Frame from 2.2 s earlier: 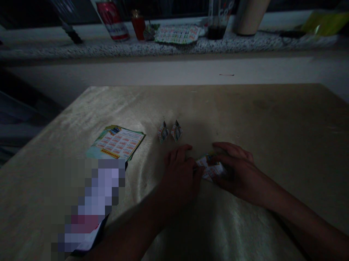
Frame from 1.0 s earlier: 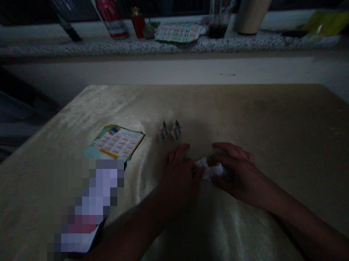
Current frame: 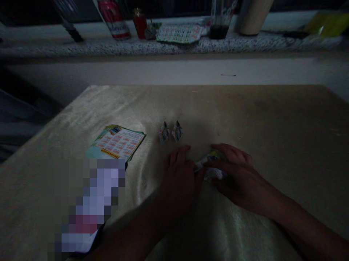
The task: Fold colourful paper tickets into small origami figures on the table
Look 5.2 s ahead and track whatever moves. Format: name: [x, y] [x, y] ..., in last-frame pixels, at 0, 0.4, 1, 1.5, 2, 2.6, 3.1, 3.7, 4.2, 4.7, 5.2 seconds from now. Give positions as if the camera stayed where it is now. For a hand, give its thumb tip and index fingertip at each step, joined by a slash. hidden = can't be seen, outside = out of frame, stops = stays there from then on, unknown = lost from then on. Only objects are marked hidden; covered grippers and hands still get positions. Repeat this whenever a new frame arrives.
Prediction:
left hand: [202, 169]/[196, 171] [201, 170]/[196, 169] [196, 169]/[195, 170] [197, 169]/[195, 172] [200, 171]/[195, 169] [211, 178]/[195, 164] [206, 176]/[194, 171] [200, 174]/[194, 174] [200, 174]/[194, 174] [194, 173]/[191, 175] [188, 172]/[190, 172]
right hand: [218, 178]/[204, 165] [218, 177]/[205, 164] [218, 178]/[205, 165] [219, 179]/[203, 167] [218, 178]/[203, 167] [219, 179]/[203, 167] [217, 177]/[203, 166] [213, 175]/[202, 167] [211, 175]/[204, 170] stops

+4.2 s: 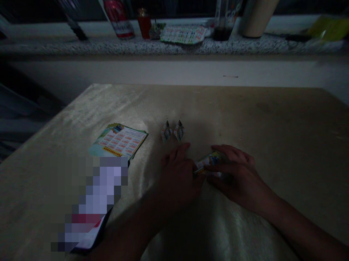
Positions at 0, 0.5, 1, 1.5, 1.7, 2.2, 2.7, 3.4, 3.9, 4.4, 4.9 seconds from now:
colourful paper ticket, partly folded: [208, 164] [208, 164] [208, 164] [209, 164] [209, 164] [210, 168] [219, 166] [208, 160] [210, 165] [214, 162] [222, 151]
left hand: [201, 174]/[195, 174] [196, 173]/[192, 174] [189, 171]/[191, 172] [193, 171]/[194, 171] [189, 171]/[192, 171] [189, 172]/[192, 172] [206, 174]/[202, 156] [215, 174]/[206, 157] [218, 178]/[205, 163] [221, 177]/[203, 159] [216, 174]/[198, 159]
right hand: [212, 175]/[205, 170] [213, 175]/[205, 169] [211, 176]/[205, 169] [207, 174]/[205, 169] [211, 175]/[205, 168] [216, 176]/[209, 156] [218, 174]/[223, 143] [218, 172]/[222, 148] [221, 173]/[232, 171] [226, 169]/[243, 170] [234, 162]/[253, 168]

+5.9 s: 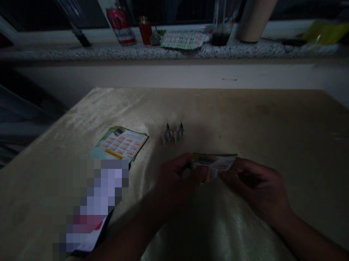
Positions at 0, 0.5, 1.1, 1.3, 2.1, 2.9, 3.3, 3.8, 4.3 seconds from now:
colourful paper ticket, partly folded: [213, 165] [221, 180] [222, 194] [220, 194] [212, 176] [213, 172] [216, 172] [215, 164] [215, 172]
left hand: [207, 169]/[208, 164] [202, 177]/[208, 169] [213, 198]/[222, 183] [214, 197]/[222, 183] [193, 180]/[211, 171] [211, 172]/[205, 177] [210, 168]/[203, 177] [176, 149]/[175, 158] [207, 168]/[204, 173]
right hand: [221, 175]/[225, 177] [230, 176]/[228, 176] [238, 185]/[230, 185] [236, 186]/[230, 186] [228, 171]/[227, 173] [220, 179]/[219, 183] [219, 179]/[222, 185] [225, 176]/[229, 181] [221, 177]/[223, 180]

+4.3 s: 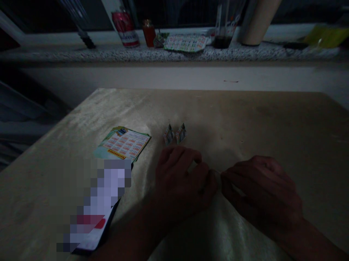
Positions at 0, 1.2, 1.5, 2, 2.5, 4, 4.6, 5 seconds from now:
colourful paper ticket, partly folded: [218, 173] [220, 170] [218, 168] [220, 173] [212, 163] [217, 177] [213, 181] [210, 181]
left hand: [210, 169]/[207, 173] [213, 177]/[213, 183] [211, 175]/[210, 184] [214, 176]/[214, 183] [190, 158]/[190, 165] [213, 175]/[210, 171] [209, 176]/[201, 156] [204, 176]/[198, 154]
right hand: [224, 178]/[225, 180] [229, 169]/[230, 172] [229, 170]/[230, 162] [226, 172]/[227, 174] [230, 172]/[232, 175] [228, 171]/[231, 174] [222, 171]/[223, 175] [222, 175]/[212, 176]

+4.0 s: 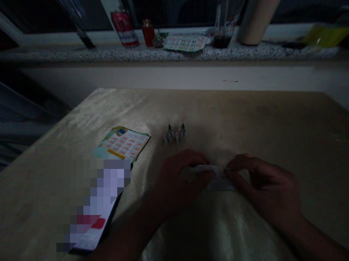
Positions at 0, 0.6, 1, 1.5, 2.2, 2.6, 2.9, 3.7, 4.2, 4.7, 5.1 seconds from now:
colourful paper ticket, partly folded: [217, 177] [212, 181] [210, 181] [212, 185] [210, 184] [208, 177] [207, 170] [206, 167] stops
left hand: [212, 175]/[210, 171] [208, 175]/[201, 156] [204, 175]/[198, 154] [203, 191]/[208, 179] [204, 205]/[209, 178] [199, 182]/[206, 178] [200, 178]/[204, 174] [199, 170]/[195, 172] [200, 170]/[193, 174] [200, 171]/[193, 174] [196, 173]/[193, 166]
right hand: [228, 171]/[230, 174] [221, 171]/[222, 175] [221, 174]/[212, 175] [218, 179]/[207, 175] [223, 197]/[206, 180] [218, 193]/[211, 179] [217, 177]/[212, 175] [216, 169]/[216, 175] [214, 169]/[216, 175] [212, 169]/[219, 178] [212, 169]/[219, 178]

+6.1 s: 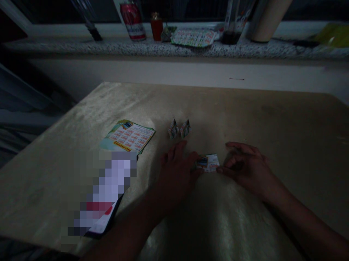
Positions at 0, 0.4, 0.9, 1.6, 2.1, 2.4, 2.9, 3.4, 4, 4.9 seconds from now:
colourful paper ticket, partly folded: [208, 163] [207, 164] [203, 166] [221, 175] [219, 168] [217, 167] [214, 169] [219, 166] [224, 177] [217, 172]
left hand: [200, 170]/[199, 159] [195, 170]/[199, 158] [203, 175]/[201, 162] [217, 176]/[214, 178] [200, 161]/[198, 157] [199, 160]/[200, 160] [208, 173]/[208, 168] [210, 167]/[212, 164] [216, 168]/[217, 171] [222, 174]/[216, 173]
right hand: [219, 167]/[226, 169] [223, 167]/[223, 163] [217, 174]/[210, 170] [226, 176]/[226, 179] [234, 171]/[233, 175] [235, 172]/[233, 176] [231, 176]/[229, 177] [232, 164]/[232, 163] [234, 167]/[228, 172] [229, 167]/[226, 170]

